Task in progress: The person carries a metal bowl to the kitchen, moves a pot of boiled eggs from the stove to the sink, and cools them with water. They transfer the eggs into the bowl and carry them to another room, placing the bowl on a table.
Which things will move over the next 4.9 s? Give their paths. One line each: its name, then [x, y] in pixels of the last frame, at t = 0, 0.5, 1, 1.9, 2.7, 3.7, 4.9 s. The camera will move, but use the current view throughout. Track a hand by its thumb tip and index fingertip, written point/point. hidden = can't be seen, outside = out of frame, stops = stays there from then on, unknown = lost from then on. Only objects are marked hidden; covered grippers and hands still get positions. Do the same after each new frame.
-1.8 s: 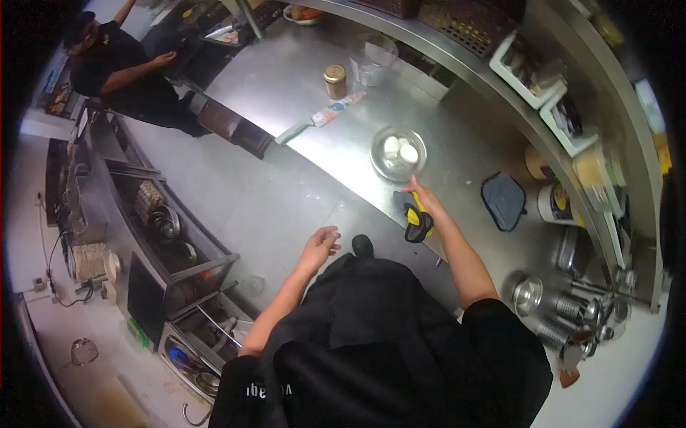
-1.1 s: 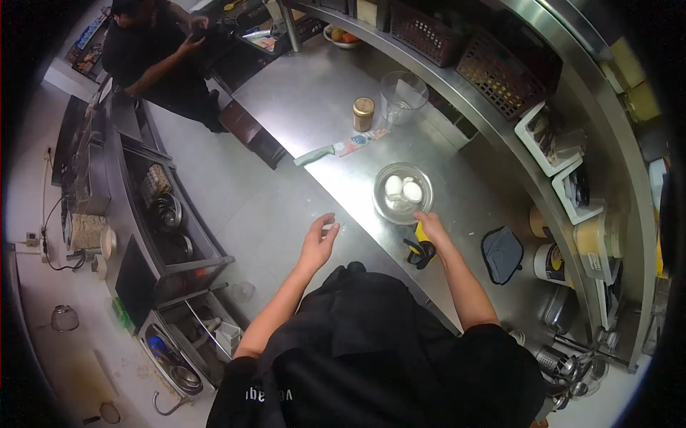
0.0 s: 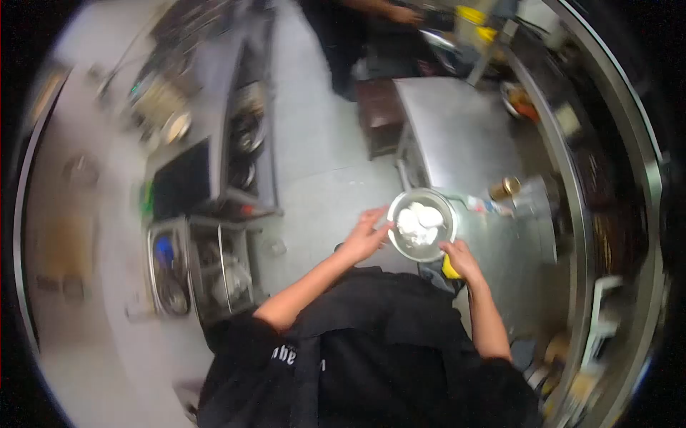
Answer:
metal bowl with eggs: [421, 225] [436, 209] [446, 221] [454, 231] [420, 198] [245, 81] [222, 32]
yellow and gray cloth: [444, 275] [459, 263] [447, 261] [520, 304] [500, 276] [454, 178] hidden
left hand: [390, 225]/[388, 209] [411, 196]/[415, 185] [427, 210]/[434, 198] [437, 224]/[442, 211] [394, 194]/[398, 176] [230, 90]/[226, 86] [215, 37]/[210, 41]
right hand: [441, 244]/[445, 254] [448, 236]/[443, 238] [451, 242]/[449, 245] [502, 307]/[511, 308] [488, 267]/[510, 262] [352, 118]/[359, 124] [238, 16]/[241, 20]

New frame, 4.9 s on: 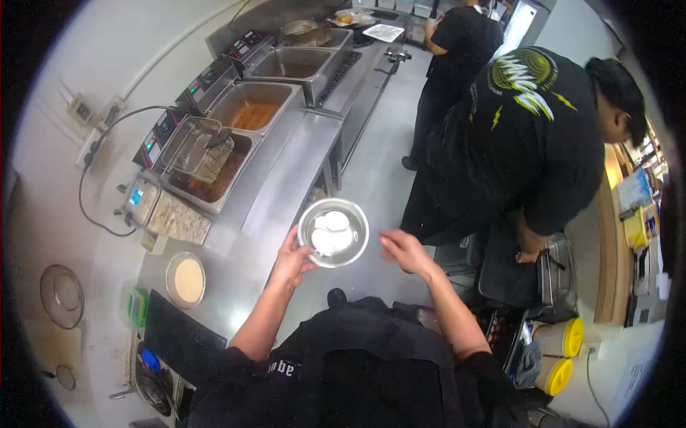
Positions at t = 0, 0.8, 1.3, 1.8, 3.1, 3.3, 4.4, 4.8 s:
metal bowl with eggs: [333, 232] [341, 94] [363, 63] [393, 36] [432, 12] [432, 10] outside outside
left hand: [312, 250]/[301, 226] [329, 104]/[316, 100] [353, 67]/[343, 61] [388, 35]/[379, 34] [430, 11]/[423, 10] [430, 9]/[424, 8] outside outside
right hand: [383, 241]/[382, 238] [365, 74]/[365, 83] [418, 85]/[417, 91] [426, 73]/[427, 78] outside outside outside outside

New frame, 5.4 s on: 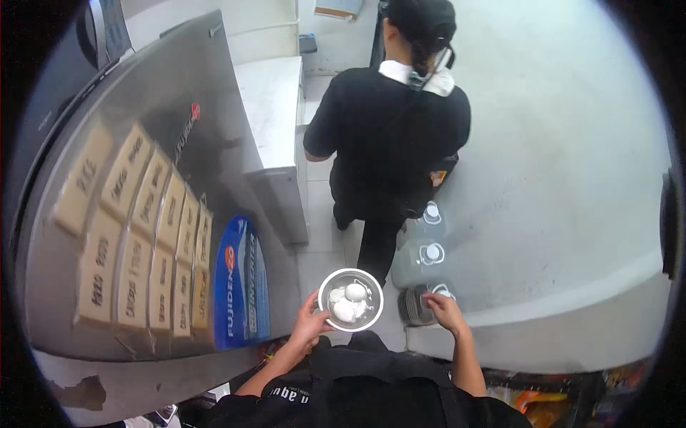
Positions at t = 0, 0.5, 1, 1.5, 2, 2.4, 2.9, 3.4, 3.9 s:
metal bowl with eggs: [350, 300] [342, 215] [333, 129] [339, 66] [340, 47] [336, 42] [332, 29] [315, 32] [291, 37]
left hand: [329, 312]/[321, 290] [332, 234]/[312, 220] [322, 137]/[312, 132] [332, 67]/[321, 67] [334, 49]/[327, 49] [332, 43]/[325, 44] [330, 29]/[323, 32] [310, 41]/[305, 46] [287, 42]/[283, 46]
right hand: [429, 301]/[426, 296] [409, 186]/[399, 185] [388, 121]/[385, 122] [388, 69]/[386, 70] [353, 43]/[352, 47] [344, 40]/[344, 41] [339, 28]/[339, 28] [321, 29]/[321, 29] [296, 35]/[296, 35]

